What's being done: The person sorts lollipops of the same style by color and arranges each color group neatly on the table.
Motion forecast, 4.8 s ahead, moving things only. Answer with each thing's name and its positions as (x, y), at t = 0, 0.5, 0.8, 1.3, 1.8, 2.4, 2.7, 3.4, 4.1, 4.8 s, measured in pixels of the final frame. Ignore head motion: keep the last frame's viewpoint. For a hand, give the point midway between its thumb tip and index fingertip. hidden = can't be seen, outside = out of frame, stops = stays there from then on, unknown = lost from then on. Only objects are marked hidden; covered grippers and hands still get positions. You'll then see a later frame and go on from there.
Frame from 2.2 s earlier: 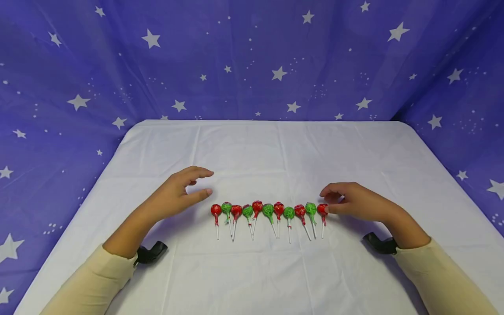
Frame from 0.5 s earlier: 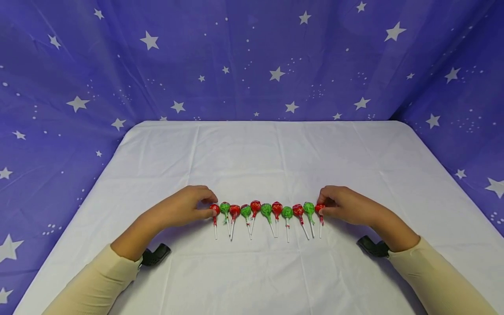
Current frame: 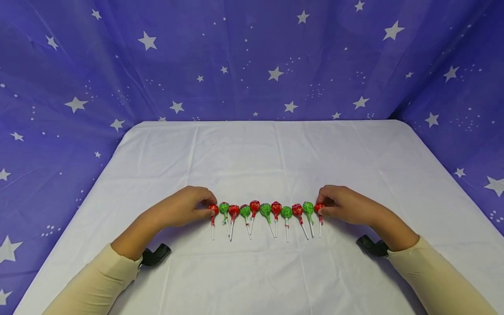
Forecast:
red lollipop: (213, 212) (213, 201) (211, 185) (213, 168) (217, 151) (225, 134) (230, 128) (237, 131) stops
left hand: (212, 213) (211, 200) (209, 185) (211, 167) (216, 151) (225, 132) (231, 125) (236, 126) (235, 126) (236, 139)

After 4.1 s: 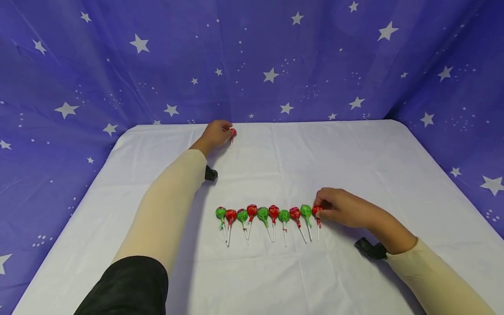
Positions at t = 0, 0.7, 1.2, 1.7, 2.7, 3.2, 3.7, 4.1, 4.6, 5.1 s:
red lollipop: (317, 214) (317, 214) (317, 214) (316, 214) (318, 202) (306, 186) (295, 173) (277, 159) (260, 144) (245, 133)
left hand: (231, 129) (231, 142) (221, 183) (220, 212) stops
right hand: (316, 215) (316, 216) (315, 216) (316, 215) (318, 203) (306, 187) (293, 174) (275, 159) (257, 143) (243, 132)

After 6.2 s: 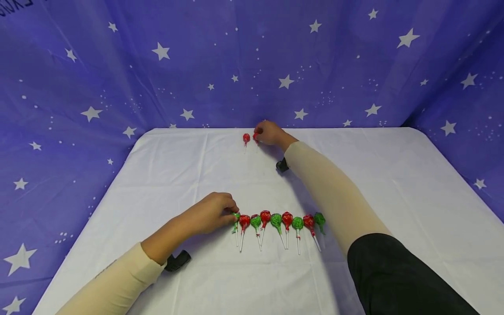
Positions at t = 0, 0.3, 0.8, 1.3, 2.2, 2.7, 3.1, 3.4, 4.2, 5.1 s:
green lollipop: (236, 219) (236, 219) (236, 219) (236, 219) (236, 219) (236, 219) (237, 218) (237, 217) (233, 198) (241, 163)
left hand: (236, 219) (235, 219) (235, 218) (235, 218) (235, 218) (235, 218) (235, 218) (235, 218) (232, 197) (241, 160)
right hand: (254, 136) (253, 136) (259, 134) (276, 143) (315, 206) (319, 220) stops

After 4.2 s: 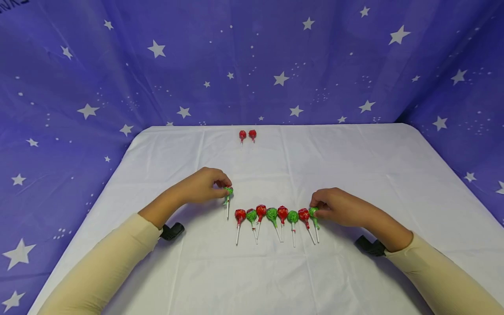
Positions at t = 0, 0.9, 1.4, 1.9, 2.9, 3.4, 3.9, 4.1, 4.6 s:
green lollipop: (229, 193) (237, 160) (241, 156) stops
left hand: (228, 192) (237, 157) (240, 152) (240, 152) (239, 163) (241, 191) (240, 216) (240, 220) (238, 222)

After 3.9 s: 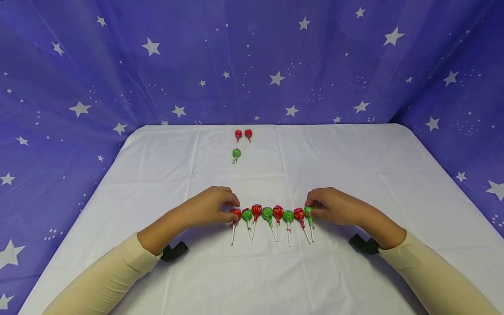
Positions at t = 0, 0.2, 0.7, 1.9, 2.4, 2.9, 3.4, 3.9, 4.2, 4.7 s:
green lollipop: (309, 214) (309, 214) (309, 213) (294, 177) (272, 162) (254, 153) (248, 153) stops
right hand: (309, 214) (309, 214) (309, 213) (292, 176) (270, 160) (252, 151) (246, 150) (245, 150) (245, 150) (249, 144)

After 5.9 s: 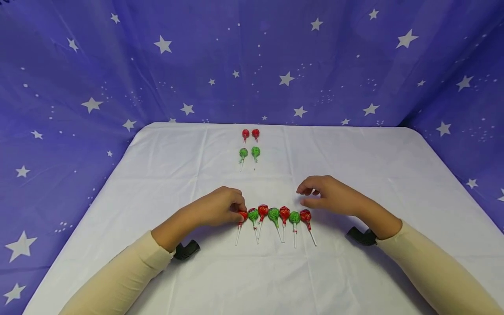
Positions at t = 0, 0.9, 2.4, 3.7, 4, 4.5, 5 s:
red lollipop: (243, 217) (243, 218) (249, 176) (268, 134) stops
left hand: (242, 221) (242, 221) (249, 178) (268, 132) stops
right hand: (299, 200) (305, 221) stops

